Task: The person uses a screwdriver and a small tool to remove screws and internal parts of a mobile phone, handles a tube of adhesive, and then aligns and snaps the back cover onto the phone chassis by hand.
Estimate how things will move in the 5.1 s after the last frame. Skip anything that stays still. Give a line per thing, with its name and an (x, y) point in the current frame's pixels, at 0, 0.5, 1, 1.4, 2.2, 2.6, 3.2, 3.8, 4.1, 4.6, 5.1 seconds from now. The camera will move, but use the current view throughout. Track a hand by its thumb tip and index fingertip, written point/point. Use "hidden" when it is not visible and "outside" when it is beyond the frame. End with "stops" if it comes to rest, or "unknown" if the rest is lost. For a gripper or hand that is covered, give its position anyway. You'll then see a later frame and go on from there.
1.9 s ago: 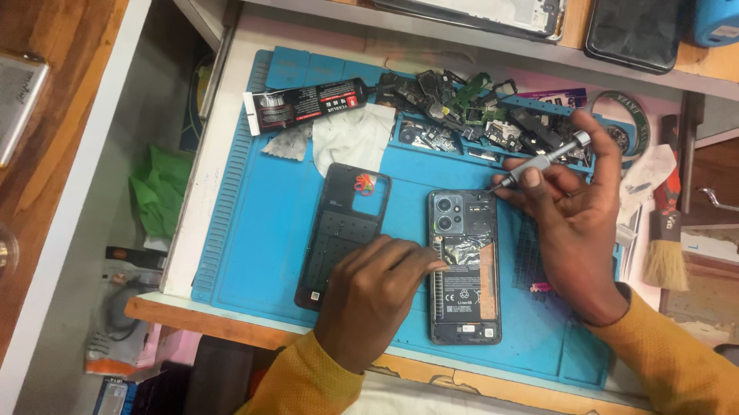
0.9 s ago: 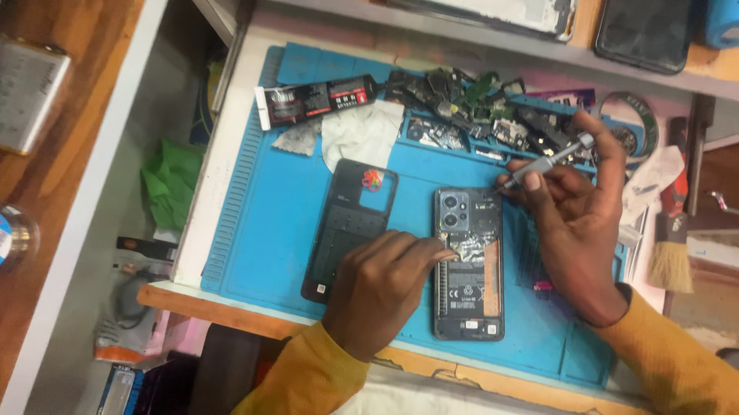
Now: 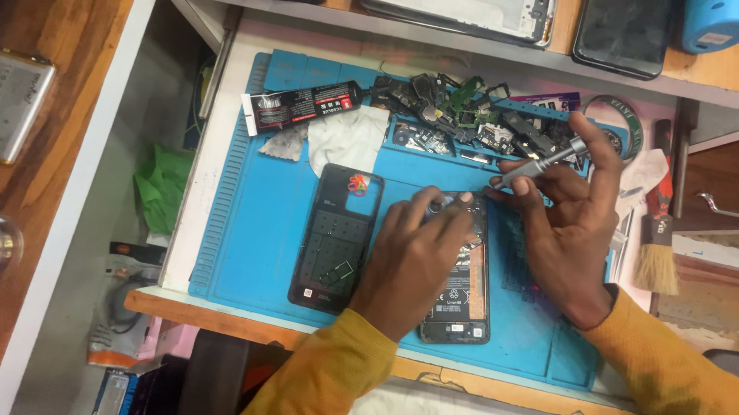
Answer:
silver precision screwdriver: (535, 168) (528, 170) (526, 172) (526, 172) (528, 170) (528, 167) (526, 168) (499, 182) (495, 181) stops
left hand: (459, 235)/(465, 202) (464, 235)/(464, 196) (461, 234)/(462, 199) (461, 233)/(459, 198) (460, 235)/(459, 204) (461, 236)/(459, 204) (461, 237)/(458, 200) (463, 242)/(457, 232) stops
right hand: (520, 180)/(577, 120) (513, 182)/(566, 122) (512, 183)/(565, 126) (514, 183)/(567, 124) (515, 179)/(569, 121) (515, 178)/(570, 120) (512, 179)/(563, 128) (495, 197)/(508, 145) (492, 197)/(509, 142) (506, 194)/(502, 155) (508, 200)/(508, 166)

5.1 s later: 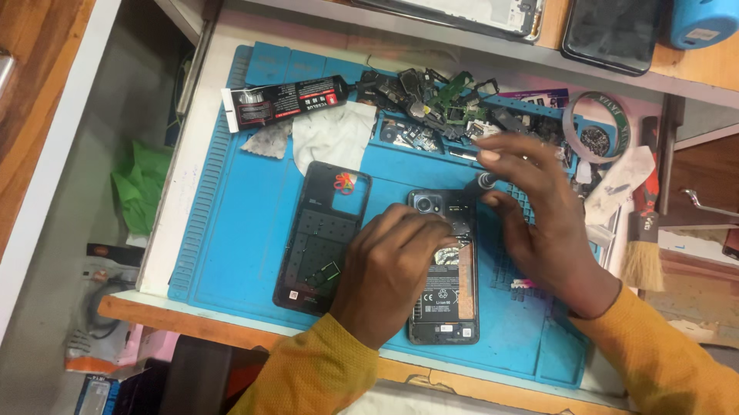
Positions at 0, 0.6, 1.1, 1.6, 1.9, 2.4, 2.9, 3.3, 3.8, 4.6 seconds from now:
silver precision screwdriver: (480, 184) (502, 199) (497, 200) (498, 200) (501, 200) (500, 202) (534, 161) (521, 169) (518, 167) (522, 162)
right hand: (496, 198)/(496, 164) (494, 217)/(545, 140) (491, 216)/(534, 141) (492, 217)/(536, 143) (496, 214)/(542, 142) (495, 218)/(540, 145) (526, 170)/(582, 114) (517, 177)/(560, 119) (510, 177)/(552, 110) (512, 172)/(560, 106)

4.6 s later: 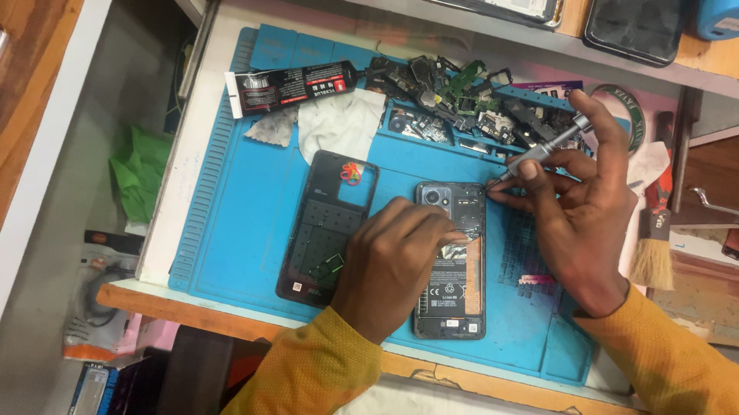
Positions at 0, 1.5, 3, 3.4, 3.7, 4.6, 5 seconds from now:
silver precision screwdriver: (537, 154) (515, 176) (532, 205) (524, 205) (524, 205) (537, 203) (551, 255)
left hand: (443, 236)/(446, 230) (448, 241)/(454, 230) (462, 253)/(452, 243) (465, 254)/(453, 245) (468, 253)/(457, 242) (459, 249)/(453, 238) (454, 320)/(438, 307)
right hand: (526, 165)/(580, 97) (539, 187)/(530, 146) (526, 212)/(579, 147) (519, 216)/(566, 147) (517, 215)/(564, 150) (535, 210)/(586, 143) (553, 265)/(584, 204)

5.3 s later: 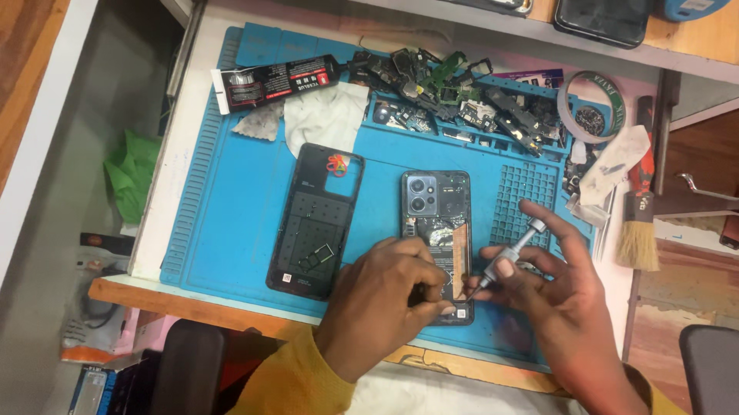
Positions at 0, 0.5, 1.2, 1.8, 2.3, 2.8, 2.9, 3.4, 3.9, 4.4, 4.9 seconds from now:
silver precision screwdriver: (506, 258) (518, 253) (514, 261) (511, 265) (500, 263) (502, 261) (501, 263) (499, 262) (498, 264) (491, 275) (480, 286)
left hand: (445, 309)/(428, 301) (452, 297)/(426, 301) (462, 302)/(432, 315) (443, 310)/(409, 313) stops
right hand: (500, 261)/(523, 199) (514, 263)/(550, 205) (509, 268)/(539, 214) (501, 277)/(534, 218) (476, 272)/(513, 214) (475, 271)/(515, 215) (473, 272)/(516, 214) (475, 272)/(510, 216) (467, 272)/(514, 215) (461, 280)/(511, 228) (456, 305)/(485, 255)

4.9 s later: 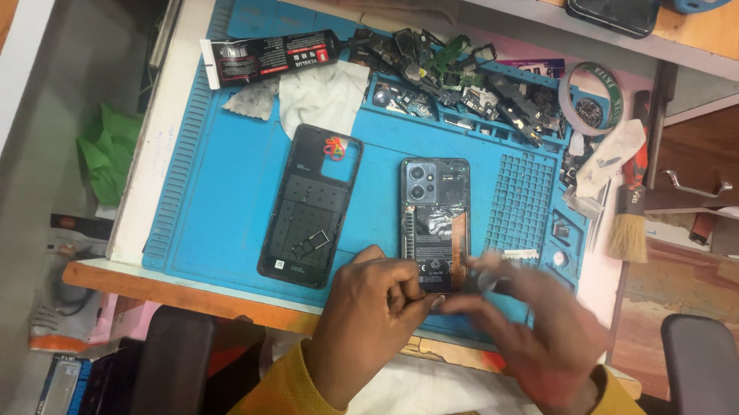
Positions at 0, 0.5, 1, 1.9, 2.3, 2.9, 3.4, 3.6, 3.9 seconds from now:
silver precision screwdriver: (483, 280) (485, 310) (482, 310) (480, 313) (482, 306) (505, 284) stops
left hand: (436, 302)/(408, 306) (445, 315)/(426, 310) (445, 320)/(422, 313) (434, 293)/(412, 305) (440, 298)/(419, 305) (453, 314)/(433, 308) stops
right hand: (456, 299)/(491, 249) (500, 339)/(499, 318) (488, 346)/(486, 322) (485, 337)/(483, 329) (498, 314)/(502, 298) (503, 299)/(559, 229) (502, 299)/(546, 235) stops

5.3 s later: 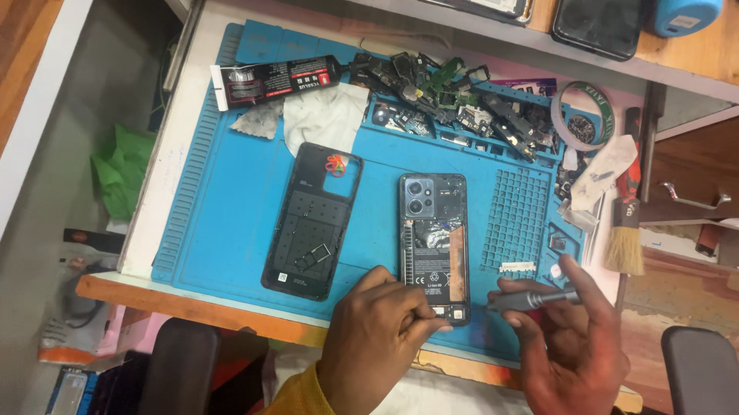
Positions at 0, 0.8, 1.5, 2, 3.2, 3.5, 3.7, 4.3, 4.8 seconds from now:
silver precision screwdriver: (525, 301) (513, 303) (500, 310) (500, 311) (502, 317) (492, 352) (492, 339) (529, 301) (525, 297)
left hand: (447, 329)/(418, 322) (448, 328)/(419, 324) (450, 330)/(427, 323) (449, 329)/(424, 322) (450, 330)/(423, 327) (450, 329)/(423, 324) (452, 331)/(424, 326) (454, 339)/(442, 325) (457, 336)/(456, 320)
right hand: (518, 313)/(566, 258) (518, 315)/(554, 267) (525, 318)/(515, 284) (532, 323)/(527, 287) (493, 334)/(516, 307) (494, 400)/(478, 380) (500, 390)/(485, 352) (527, 315)/(575, 256) (521, 311)/(570, 246)

